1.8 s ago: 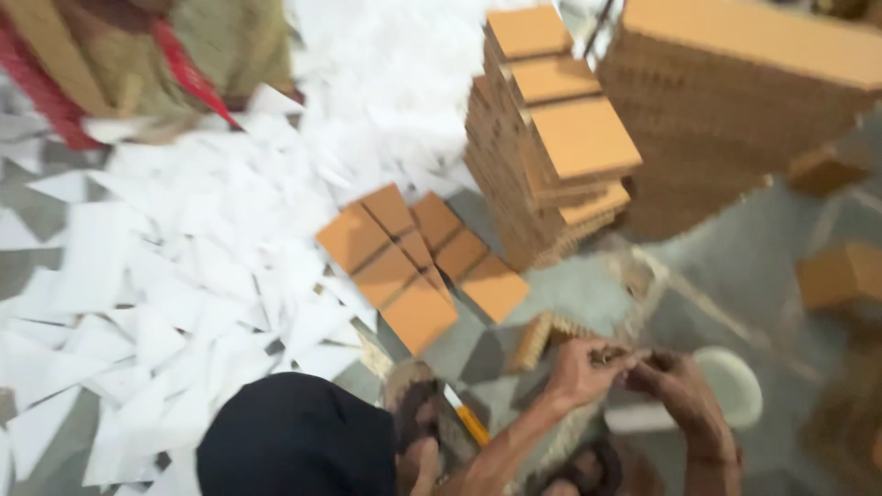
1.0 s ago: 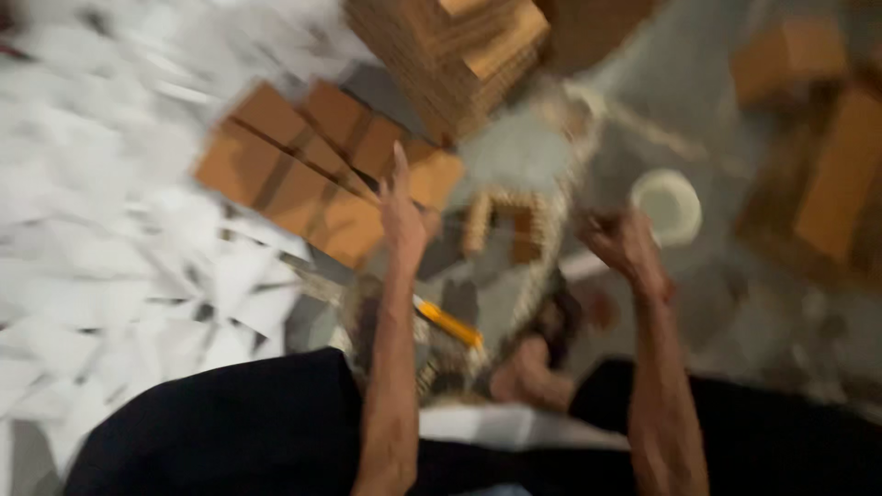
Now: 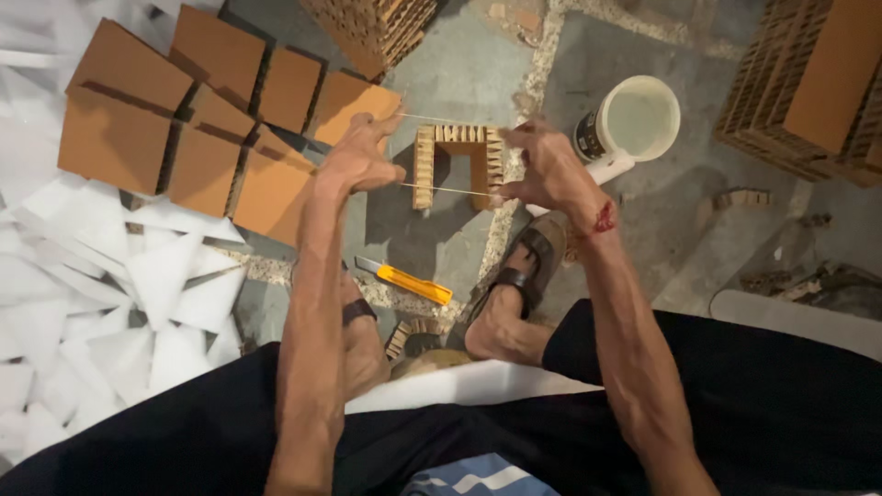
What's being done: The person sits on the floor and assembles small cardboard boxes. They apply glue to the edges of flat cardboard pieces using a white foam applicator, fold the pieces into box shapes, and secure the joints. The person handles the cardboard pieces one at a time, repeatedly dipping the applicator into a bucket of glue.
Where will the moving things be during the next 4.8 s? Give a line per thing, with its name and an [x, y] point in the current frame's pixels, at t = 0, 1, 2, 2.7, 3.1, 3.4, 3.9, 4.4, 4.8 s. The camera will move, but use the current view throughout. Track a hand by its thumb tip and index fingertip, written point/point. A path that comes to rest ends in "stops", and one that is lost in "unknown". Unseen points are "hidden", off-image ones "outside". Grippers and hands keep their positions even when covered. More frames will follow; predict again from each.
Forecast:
U-shaped folded honeycomb cardboard piece: [458, 158] [456, 162] [454, 162] [458, 164] [461, 157] [451, 163] [450, 124] [448, 124] [419, 135]
left hand: [396, 177]/[401, 108] [407, 191]/[406, 160] [427, 218]/[418, 221] [422, 202]/[383, 184] [483, 159]/[414, 113] [486, 149]/[417, 101] [484, 113]/[410, 51] [484, 110]/[416, 49] [451, 128]/[364, 79]
right hand: [499, 195]/[499, 129] [479, 190]/[491, 140] [474, 185]/[491, 141] [476, 187]/[485, 145] [478, 163]/[485, 132] [471, 167]/[470, 143] [475, 161]/[486, 120] [468, 161]/[481, 125] [443, 166]/[482, 116]

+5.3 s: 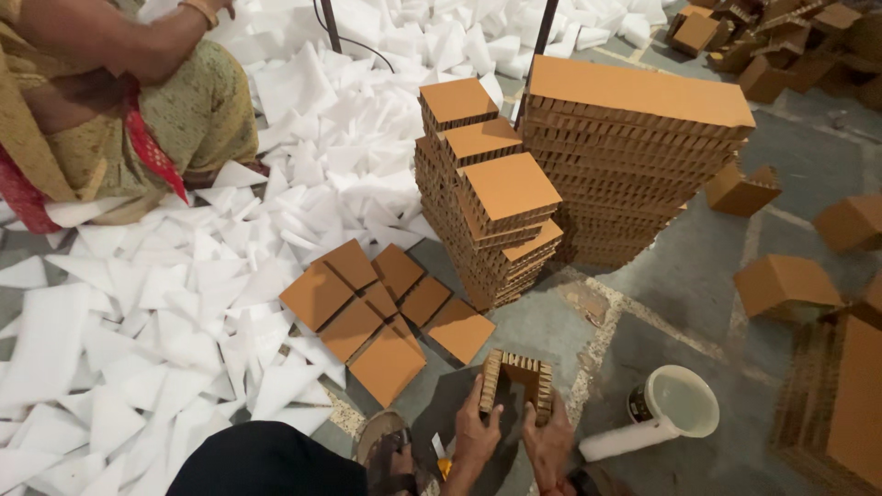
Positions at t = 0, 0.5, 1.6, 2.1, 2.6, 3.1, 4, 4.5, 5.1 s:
U-shaped folded honeycomb cardboard piece: [515, 384] [513, 392] [516, 389] [518, 390] [517, 395] [529, 399] [790, 305] hidden hidden
left hand: [501, 406]/[480, 375] [493, 416]/[468, 394] [512, 431]/[467, 398] [495, 422]/[481, 400] [495, 427]/[479, 404] [512, 422]/[490, 397] [484, 400]/[473, 384] [466, 403]/[447, 388] [416, 385]/[356, 387]
right hand: [531, 405]/[548, 388] [529, 418]/[547, 398] [533, 421]/[548, 399] [534, 423]/[547, 401] [532, 422]/[546, 400] [542, 434]/[572, 410] outside/[871, 310] [565, 418]/[570, 419] [500, 469]/[504, 468]

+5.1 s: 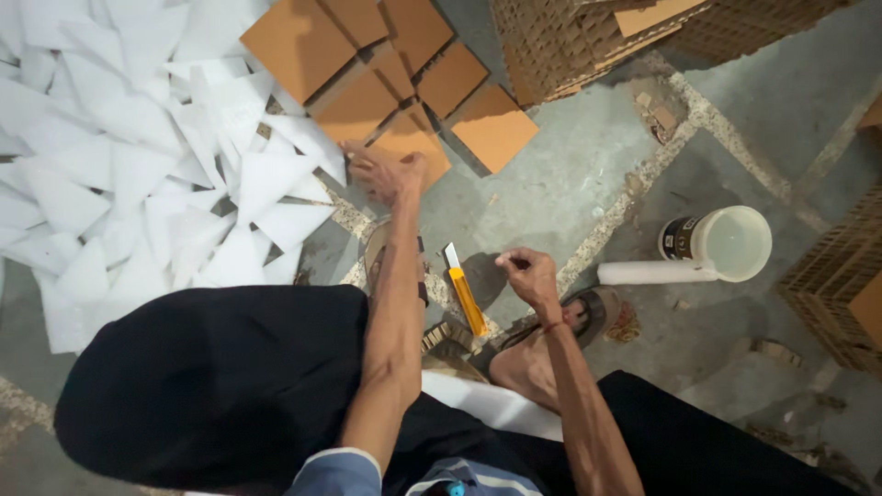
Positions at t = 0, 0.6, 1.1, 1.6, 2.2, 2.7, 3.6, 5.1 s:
three-panel scored honeycomb cardboard strip: [356, 106] [373, 100] [454, 134] [617, 179] [694, 279] [643, 219] [655, 219] [641, 225]
white foam glue applicator: [656, 273] [656, 273] [656, 273] [656, 273] [656, 271] [798, 238] [825, 278] [689, 183]
left hand: [419, 155]/[344, 145] [412, 159]/[375, 155] [461, 180]/[438, 181] [583, 256]/[552, 218] [566, 208]/[550, 182] [499, 197]/[515, 187] [492, 221]/[524, 211] [518, 240]/[534, 215]
right hand: [500, 261]/[504, 259] [487, 254]/[491, 246] [550, 212]/[548, 200] [603, 245]/[590, 240] [645, 280]/[664, 257] [770, 245]/[801, 237] [813, 272]/[804, 274] [658, 181]/[674, 162]

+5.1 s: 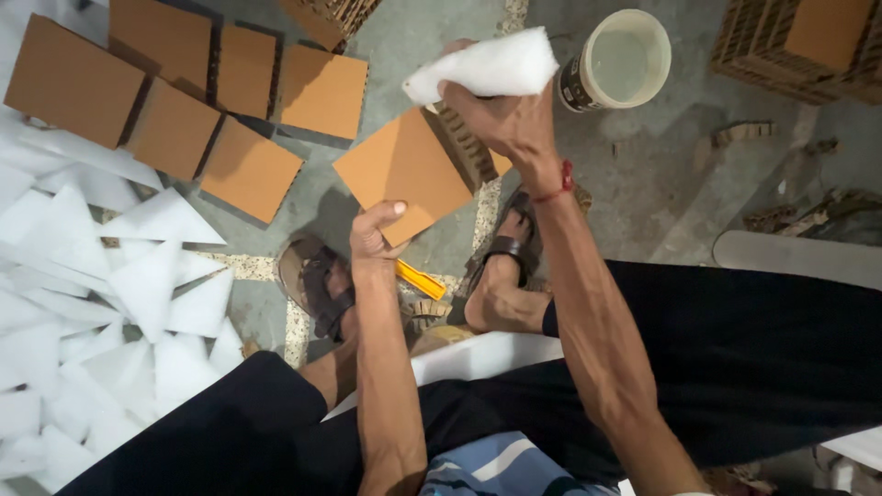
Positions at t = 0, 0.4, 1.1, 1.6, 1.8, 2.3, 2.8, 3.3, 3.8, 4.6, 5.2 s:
three-panel scored honeycomb cardboard strip: [448, 154] [454, 167] [447, 153] [447, 164] [441, 143] [451, 163] [448, 150] [436, 146] [441, 142] [474, 130] [467, 120]
white foam glue applicator: [482, 68] [504, 87] [542, 164] [492, 83] [516, 135] [491, 71] [541, 167] [544, 172] [574, 145] [721, 17] [680, 41]
left hand: [397, 211]/[400, 174] [401, 215]/[406, 177] [384, 215]/[389, 184] [383, 217]/[391, 186] [381, 216]/[389, 185] [382, 219]/[391, 189] [378, 214]/[388, 190] [371, 213]/[378, 188] [370, 213]/[377, 187] [391, 189]/[396, 159] [392, 182]/[396, 150]
right hand: [447, 90]/[452, 57] [470, 105]/[481, 77] [517, 196]/[521, 169] [461, 112]/[467, 104] [504, 172]/[502, 157] [460, 97]/[464, 94] [524, 193]/[521, 168] [518, 200]/[522, 182] [536, 175]/[543, 152] [674, 32]/[685, 25] [652, 59]/[654, 64]

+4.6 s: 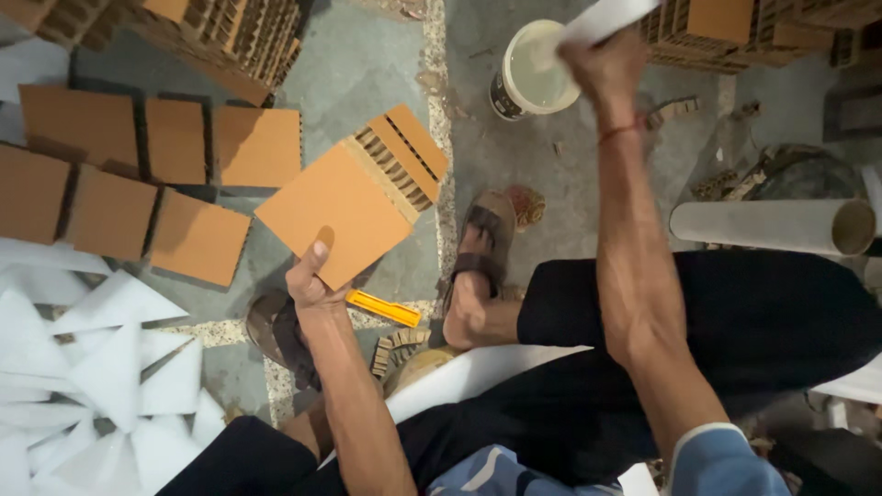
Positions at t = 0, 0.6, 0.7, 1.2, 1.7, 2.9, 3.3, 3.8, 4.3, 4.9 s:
three-panel scored honeycomb cardboard strip: [393, 168] [382, 160] [375, 159] [363, 172] [369, 174] [381, 181] [387, 185] [392, 189] [378, 183] [400, 246]
white foam glue applicator: [604, 19] [571, 49] [551, 60] [481, 171] [457, 234] [439, 175] [503, 180] [480, 233] [458, 191] [476, 98]
left hand: [318, 244]/[320, 211] [317, 236]/[319, 203] [324, 238]/[319, 204] [341, 232]/[335, 201] [354, 235]/[347, 199] [365, 240]/[352, 203] [362, 240]/[355, 206] [362, 247]/[353, 208] [353, 243]/[344, 207] [298, 276]/[316, 227]
right hand: [565, 40]/[574, 31] [550, 70]/[553, 73] [537, 82]/[539, 93] [437, 199]/[446, 185] [411, 233]/[414, 219] [390, 211]/[399, 185] [443, 208]/[439, 184] [442, 257]/[437, 238] [411, 229]/[418, 207] [437, 109]/[423, 100]

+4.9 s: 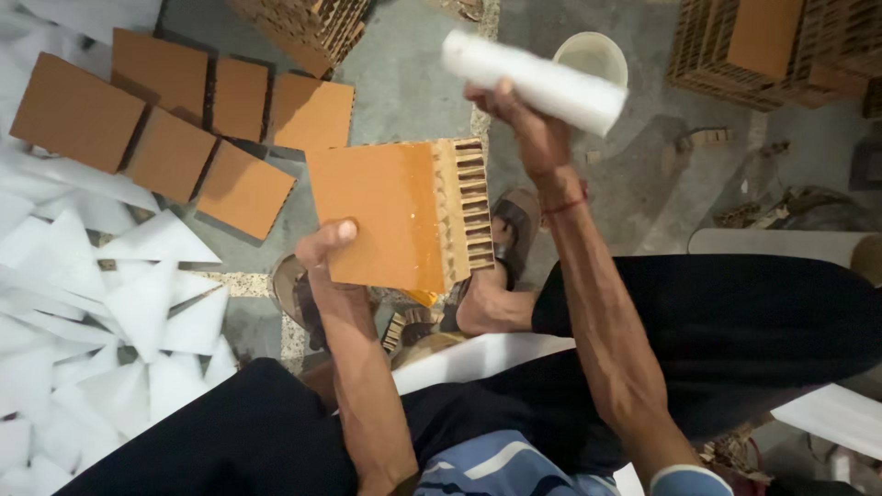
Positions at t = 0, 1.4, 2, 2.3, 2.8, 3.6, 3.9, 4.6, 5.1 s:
three-panel scored honeycomb cardboard strip: [441, 214] [454, 130] [472, 123] [474, 120] [466, 120] [455, 120] [459, 112] [458, 125] [450, 129]
white foam glue applicator: [535, 81] [694, 32] [645, 38] [668, 39] [640, 57] [551, 134] [509, 144] [571, 140] [517, 171]
left hand: [345, 225]/[365, 186] [446, 181]/[441, 160] [465, 187]/[455, 150] [469, 197]/[460, 148] [464, 202]/[453, 150] [459, 203]/[443, 144] [462, 206]/[445, 152] [464, 205]/[422, 129] [468, 208]/[440, 152]
right hand: [499, 85]/[484, 80] [656, 37]/[643, 50] [608, 57]/[623, 48] [638, 49]/[636, 56] [630, 69]/[610, 72] [508, 149]/[509, 127] [462, 156]/[466, 134] [541, 147]/[535, 130] [486, 162]/[476, 145]

